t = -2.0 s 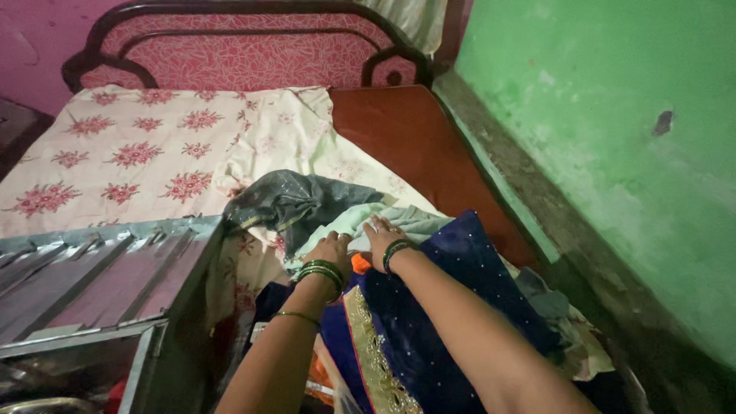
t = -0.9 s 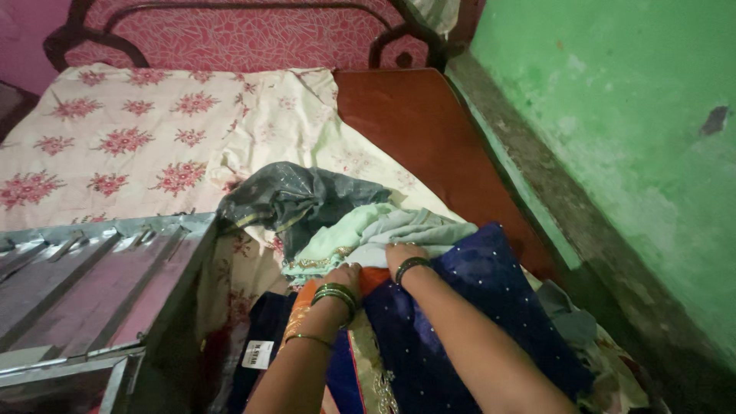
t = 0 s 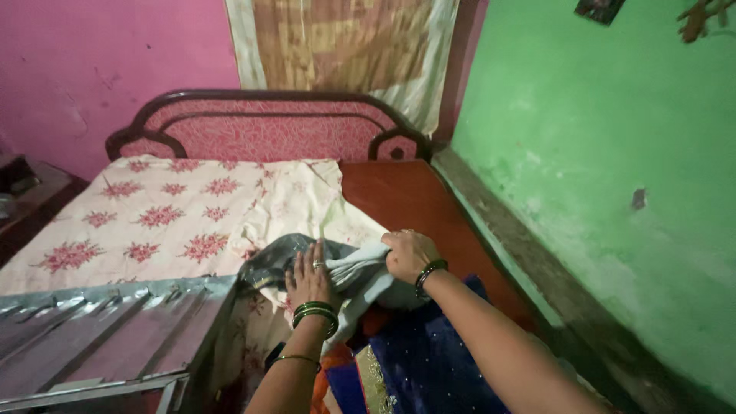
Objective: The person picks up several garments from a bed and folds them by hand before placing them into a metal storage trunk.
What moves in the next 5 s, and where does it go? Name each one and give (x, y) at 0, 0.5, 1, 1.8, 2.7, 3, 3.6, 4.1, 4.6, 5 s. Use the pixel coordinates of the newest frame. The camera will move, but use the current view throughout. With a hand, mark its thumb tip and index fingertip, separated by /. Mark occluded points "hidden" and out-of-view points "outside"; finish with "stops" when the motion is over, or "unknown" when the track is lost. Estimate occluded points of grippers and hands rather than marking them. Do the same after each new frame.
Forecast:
pale grey-green embroidered cloth: (368, 282) (355, 305) (356, 327) (389, 383) (402, 408) (407, 402) (394, 375) (394, 388) (414, 398) outside
left hand: (330, 278)/(319, 233) (307, 292)/(295, 261) (278, 281)/(280, 262) (373, 286)/(351, 256) (394, 296)/(373, 276) (388, 310)/(361, 299) (300, 321)/(292, 296) (286, 286)/(267, 273) (284, 219)/(258, 201) (274, 210)/(242, 173)
right hand: (396, 252)/(388, 246) (412, 235)/(400, 220) (432, 221)/(419, 197) (418, 256)/(406, 240) (421, 274)/(412, 272) (416, 250)/(420, 260) (455, 233)/(463, 257) (492, 228)/(505, 224) (641, 182)/(641, 187) outside

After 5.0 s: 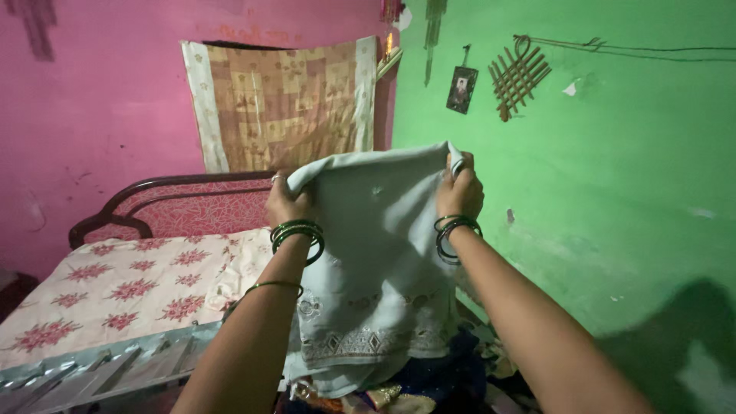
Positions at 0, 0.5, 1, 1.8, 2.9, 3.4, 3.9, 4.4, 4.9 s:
pale grey-green embroidered cloth: (374, 265) (409, 244) (400, 254) (371, 292) (364, 321) (365, 332) (366, 332) (369, 329) (365, 340)
left hand: (304, 190)/(292, 178) (335, 136)/(319, 138) (334, 175)/(324, 168) (324, 239)/(314, 237) (333, 325)/(310, 321) (338, 354)/(321, 356) (341, 301)/(334, 306) (327, 289)/(327, 296) (310, 317)/(306, 324)
right hand: (450, 158)/(456, 157) (490, 107)/(499, 110) (449, 147)/(457, 148) (401, 222)/(408, 230) (371, 295)/(377, 284) (383, 340)/(369, 310) (393, 328)/(373, 302) (394, 283)/(386, 274) (393, 321)/(381, 310)

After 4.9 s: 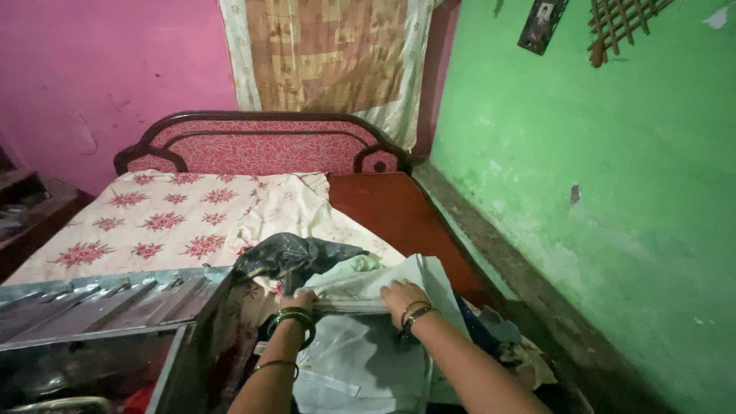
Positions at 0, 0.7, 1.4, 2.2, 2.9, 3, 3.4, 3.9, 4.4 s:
pale grey-green embroidered cloth: (368, 328) (369, 336) (371, 343) (374, 338) (374, 342) (375, 344) (370, 341) (379, 332) (415, 336)
left hand: (311, 292)/(307, 298) (302, 358)/(296, 367) (351, 351)/(342, 343) (392, 382)/(367, 352) (416, 412)/(388, 367) (416, 412)/(393, 363) outside/(383, 355) (381, 373)/(373, 350) (453, 369)/(456, 336)
right hand: (400, 313)/(389, 297) (405, 373)/(393, 364) (405, 352)/(416, 333) (394, 346)/(417, 348) (398, 349)/(407, 353) (397, 348)/(402, 351) (395, 351)/(398, 356) (400, 312)/(402, 315) (476, 313)/(464, 301)

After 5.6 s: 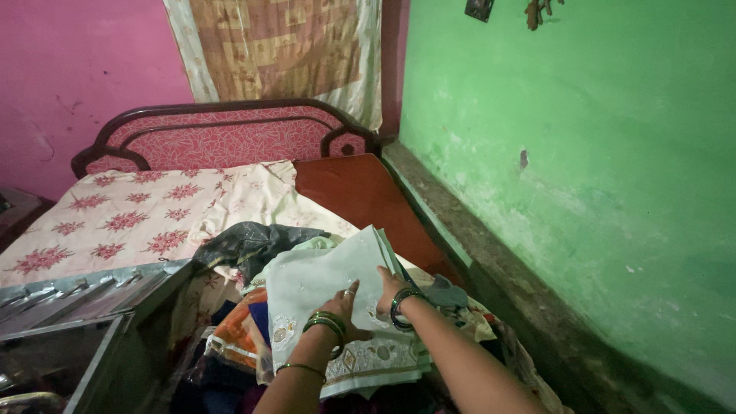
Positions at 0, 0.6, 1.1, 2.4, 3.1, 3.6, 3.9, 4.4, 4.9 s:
pale grey-green embroidered cloth: (345, 310) (336, 305) (332, 287) (339, 272) (339, 264) (341, 257) (342, 261) (336, 258) (340, 263)
left hand: (371, 341)/(354, 278) (322, 311)/(306, 276) (301, 277)/(289, 255) (318, 257)/(306, 244) (322, 247)/(319, 225) (328, 231)/(328, 231) (331, 227)/(323, 216) (302, 251)/(293, 232) (297, 261)/(287, 236)
right hand: (378, 314)/(381, 264) (354, 296)/(358, 260) (347, 266)/(349, 246) (364, 229)/(366, 220) (349, 233)/(333, 224) (352, 220)/(345, 198) (336, 216)/(349, 215) (368, 200)/(374, 211) (389, 194)/(392, 206)

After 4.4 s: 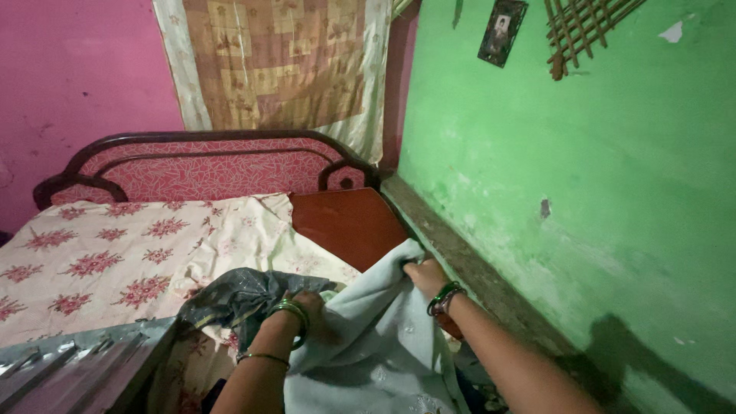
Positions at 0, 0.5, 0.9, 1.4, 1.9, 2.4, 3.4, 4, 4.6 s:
pale grey-green embroidered cloth: (374, 345) (381, 354) (393, 362) (395, 365) (399, 362) (383, 365) (408, 376) (410, 308) (369, 349)
left hand: (337, 342)/(322, 310) (334, 359)/(316, 316) (334, 372)/(311, 375) (352, 358)/(341, 374) (360, 355)/(349, 371) (318, 322)/(289, 293) (305, 222)/(274, 209) (234, 96)/(182, 97) (243, 186)/(207, 183)
right hand: (408, 269)/(414, 282) (436, 265)/(439, 279) (435, 264)/(435, 271) (427, 246)/(428, 254) (438, 250)/(437, 257) (437, 269)/(451, 263) (526, 229)/(525, 203) (598, 151)/(617, 104) (484, 183)/(480, 165)

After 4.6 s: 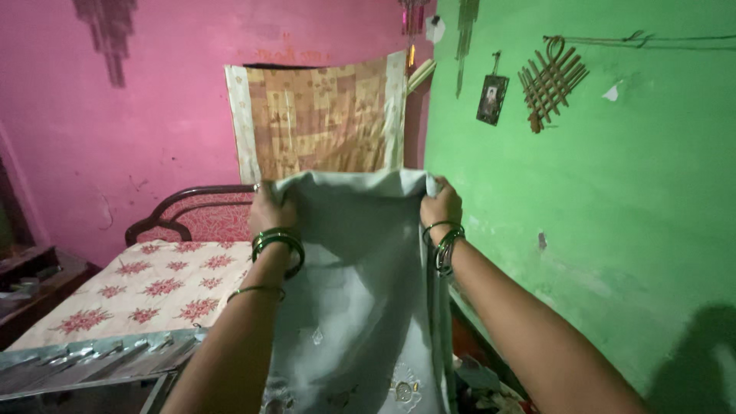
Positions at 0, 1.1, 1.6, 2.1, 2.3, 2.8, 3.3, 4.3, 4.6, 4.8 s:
pale grey-green embroidered cloth: (359, 293) (357, 347) (361, 378) (361, 398) (362, 394) (361, 404) (363, 408) outside outside (351, 410)
left hand: (291, 188)/(272, 187) (305, 284)/(294, 278) (315, 333)/(297, 324) (308, 370)/(295, 360) (312, 383)/(296, 371) (308, 411)/(305, 395) (305, 405)/(295, 361) (332, 378)/(324, 355) (323, 366)/(311, 345) (306, 366)/(294, 348)
right hand: (433, 193)/(431, 183) (416, 282)/(415, 273) (418, 317)/(414, 311) (423, 336)/(418, 333) (423, 350)/(418, 348) (423, 387)/(413, 381) (431, 404)/(422, 399) (385, 384)/(379, 369) (365, 356)/(368, 342) (364, 354)/(368, 343)

